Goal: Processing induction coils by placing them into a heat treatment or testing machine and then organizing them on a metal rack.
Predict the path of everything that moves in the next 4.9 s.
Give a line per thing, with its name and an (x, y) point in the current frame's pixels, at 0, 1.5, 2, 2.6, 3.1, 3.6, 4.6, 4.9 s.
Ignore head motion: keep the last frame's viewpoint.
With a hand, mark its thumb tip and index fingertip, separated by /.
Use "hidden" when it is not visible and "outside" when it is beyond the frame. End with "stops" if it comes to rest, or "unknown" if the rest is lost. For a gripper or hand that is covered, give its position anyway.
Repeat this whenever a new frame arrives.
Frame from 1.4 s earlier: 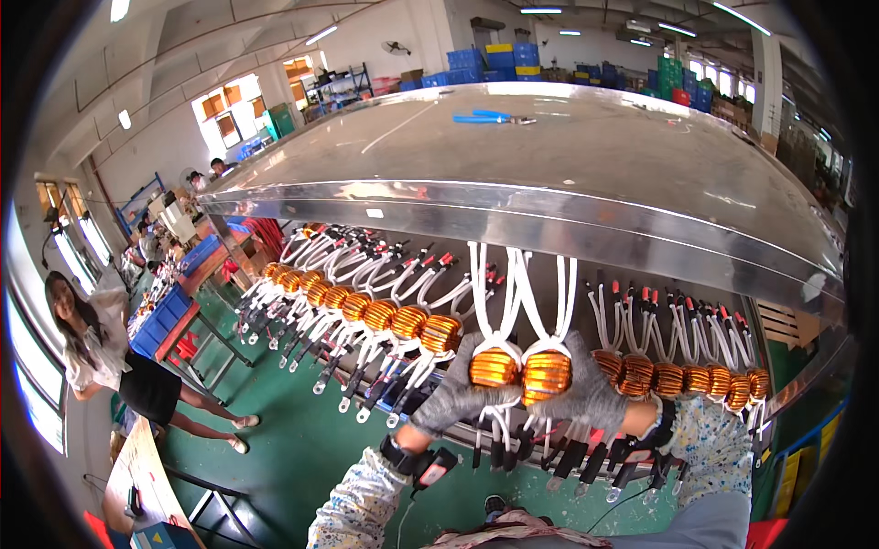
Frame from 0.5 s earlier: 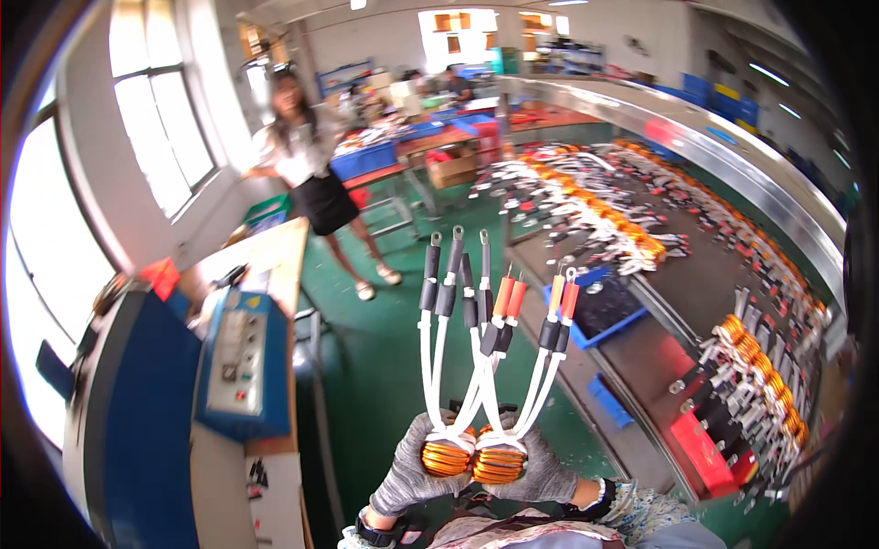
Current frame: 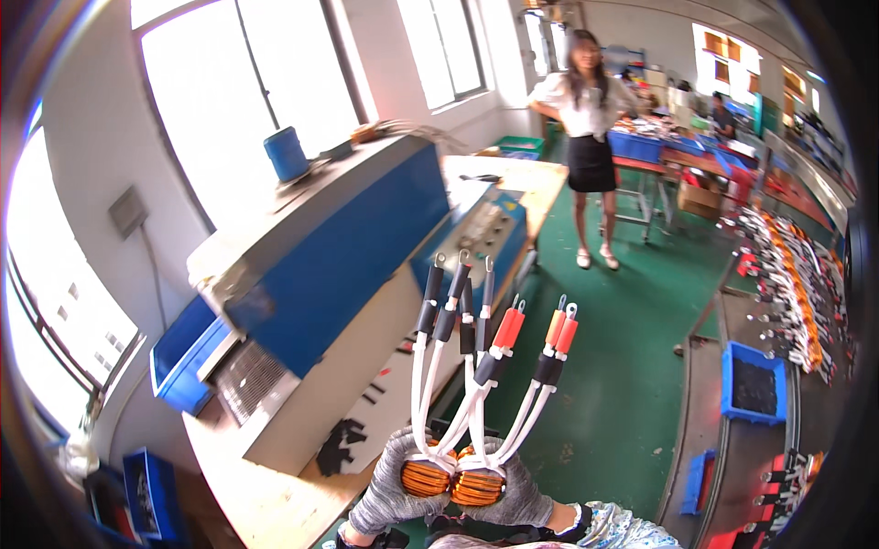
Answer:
pair of copper coils with white leads: (452, 482) (249, 356) (235, 348) (259, 345) (257, 342) (251, 338) hidden hidden
left hand: (450, 501)/(422, 440) (253, 356)/(260, 343) (238, 356)/(235, 336) (238, 463)/(236, 451) (244, 476)/(243, 465) (258, 462)/(260, 449) (578, 404)/(592, 395) (625, 366)/(640, 356)
right hand: (455, 513)/(479, 449) (256, 377)/(274, 363) (259, 370)/(272, 362) (276, 367)/(294, 333) (268, 358)/(283, 333) (277, 438)/(268, 415) (581, 423)/(587, 410) (617, 382)/(618, 371)

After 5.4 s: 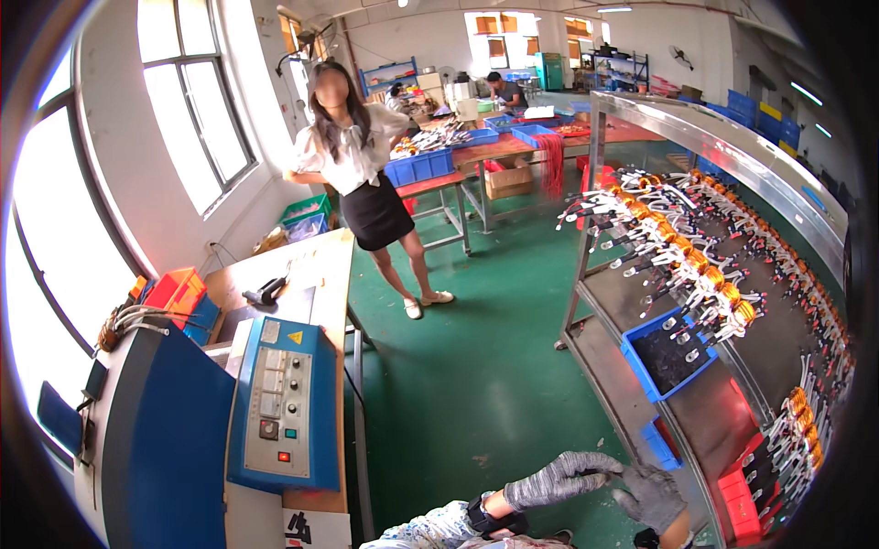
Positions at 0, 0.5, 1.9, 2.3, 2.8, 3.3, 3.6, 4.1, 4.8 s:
pair of copper coils with white leads: (801, 408) (801, 408) (784, 411) (778, 399) (772, 430) outside outside hidden hidden
left hand: (604, 479)/(619, 467) (728, 439)/(729, 432) (785, 401)/(782, 395) (779, 396)/(779, 383) (764, 447)/(769, 400) outside/(676, 537) unknown
right hand: (615, 497)/(624, 479) (799, 427)/(807, 398) (776, 452)/(798, 411) (773, 424)/(778, 407) (766, 466)/(783, 414) outside/(712, 531) unknown

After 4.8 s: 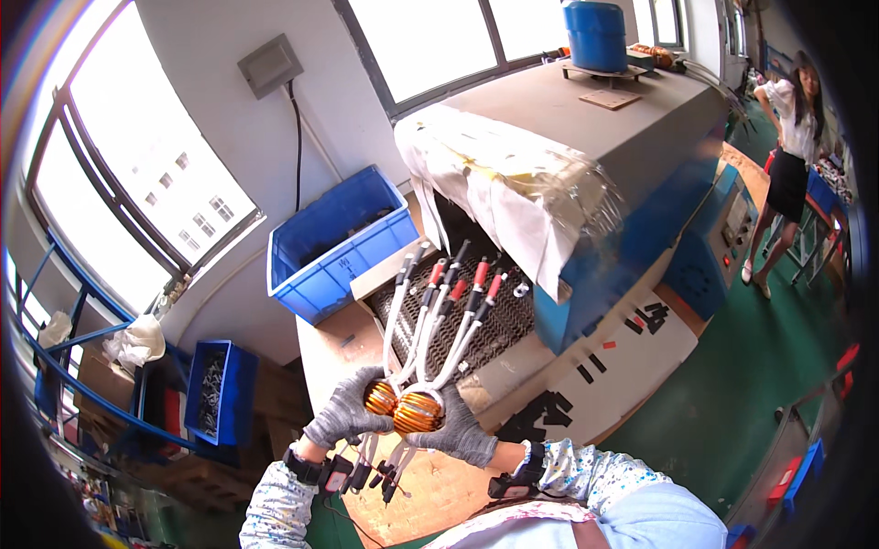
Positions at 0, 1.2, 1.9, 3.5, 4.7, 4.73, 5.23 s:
pair of copper coils with white leads: (402, 406) (431, 332) (439, 311) (466, 282) stops
left hand: (396, 428)/(389, 376) (414, 314)/(428, 296) (382, 338)/(391, 306) (379, 482)/(381, 471) (472, 487)/(478, 473) (481, 490)/(487, 475) outside/(660, 540)
right hand: (406, 441)/(423, 387) (428, 350)/(450, 332) (443, 359)/(467, 325) (521, 231)/(530, 246) (472, 487)/(465, 471) (488, 489)/(483, 473) (656, 545)/(665, 534)

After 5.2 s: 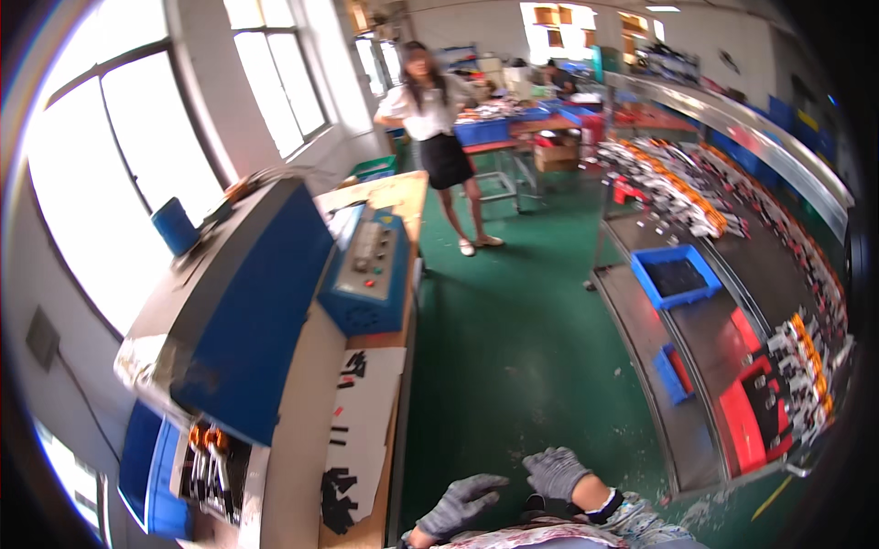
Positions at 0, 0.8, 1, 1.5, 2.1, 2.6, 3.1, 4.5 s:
pair of copper coils with white leads: (805, 340) (805, 340) (805, 340) (790, 344) (776, 328) (773, 301) (676, 328) outside
left hand: (497, 496)/(502, 482) (694, 328)/(702, 328) (719, 316)/(727, 317) (769, 321)/(776, 317) (772, 319)/(770, 312) (762, 315)/(766, 287) (671, 340)/(675, 304) outside
right hand: (529, 479)/(529, 465) (729, 371)/(727, 364) (779, 358)/(780, 358) (790, 379)/(804, 347) (773, 350)/(775, 347) (791, 300)/(778, 307) (681, 351)/(684, 335) outside

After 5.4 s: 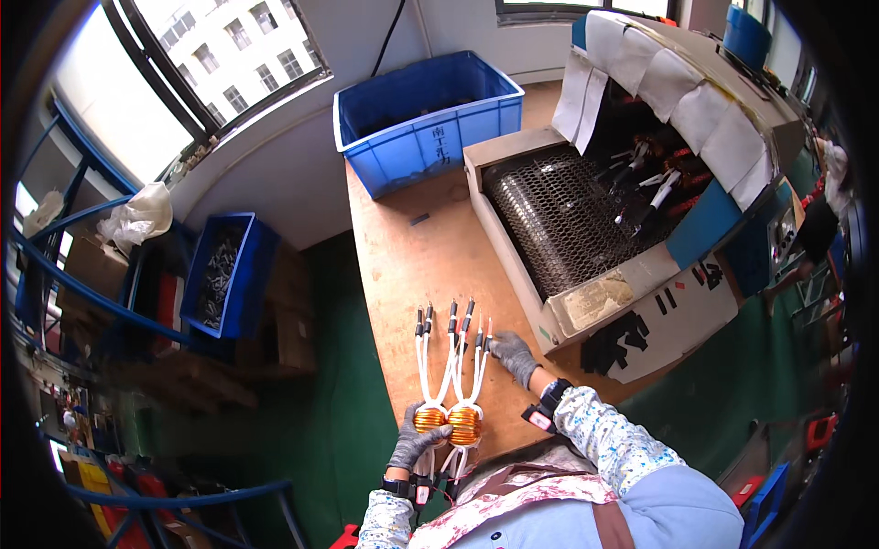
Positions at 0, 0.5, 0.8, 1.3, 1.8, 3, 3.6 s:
pair of copper coils with white leads: (448, 423) (448, 422) (449, 425) (450, 423) (442, 369) (541, 211) (553, 203)
left hand: (450, 431)/(425, 407) (449, 430)/(425, 406) (450, 431)/(426, 407) (450, 431)/(427, 410) (442, 384)/(419, 336) (525, 191)/(521, 177) (561, 277)/(553, 212)
right hand: (490, 344)/(493, 340) (490, 321)/(483, 322) (491, 322)/(484, 323) (458, 426)/(457, 417) (457, 380)/(461, 351) (560, 230)/(569, 223) (570, 183)/(564, 187)

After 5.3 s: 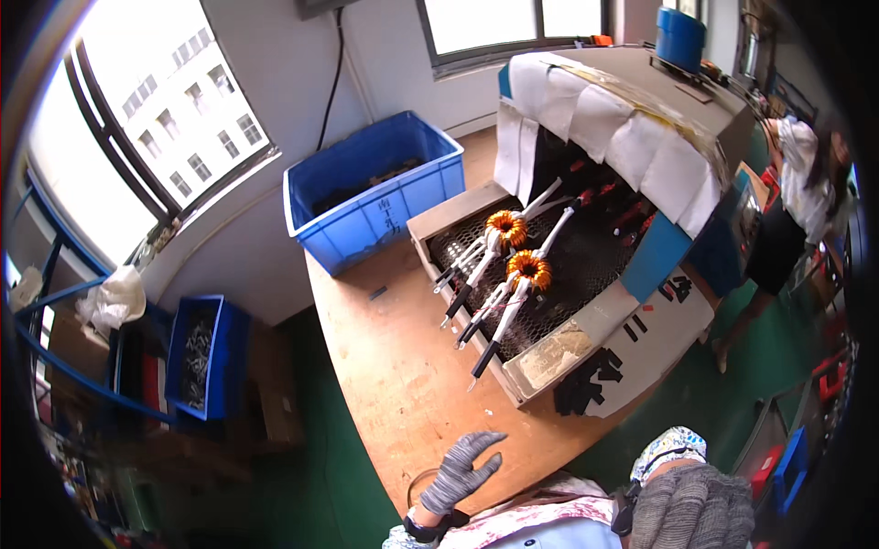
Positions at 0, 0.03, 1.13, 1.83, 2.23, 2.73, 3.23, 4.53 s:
pair of copper coils with white leads: hidden hidden hidden hidden hidden (690, 137) (690, 137) (751, 107)
left hand: (499, 455)/(499, 433) (505, 458)/(506, 436) (743, 402)/(750, 389) (771, 305)/(774, 298) (781, 262)/(775, 255) (774, 215)/(760, 211) (754, 189)/(738, 185) (728, 193)/(715, 190)

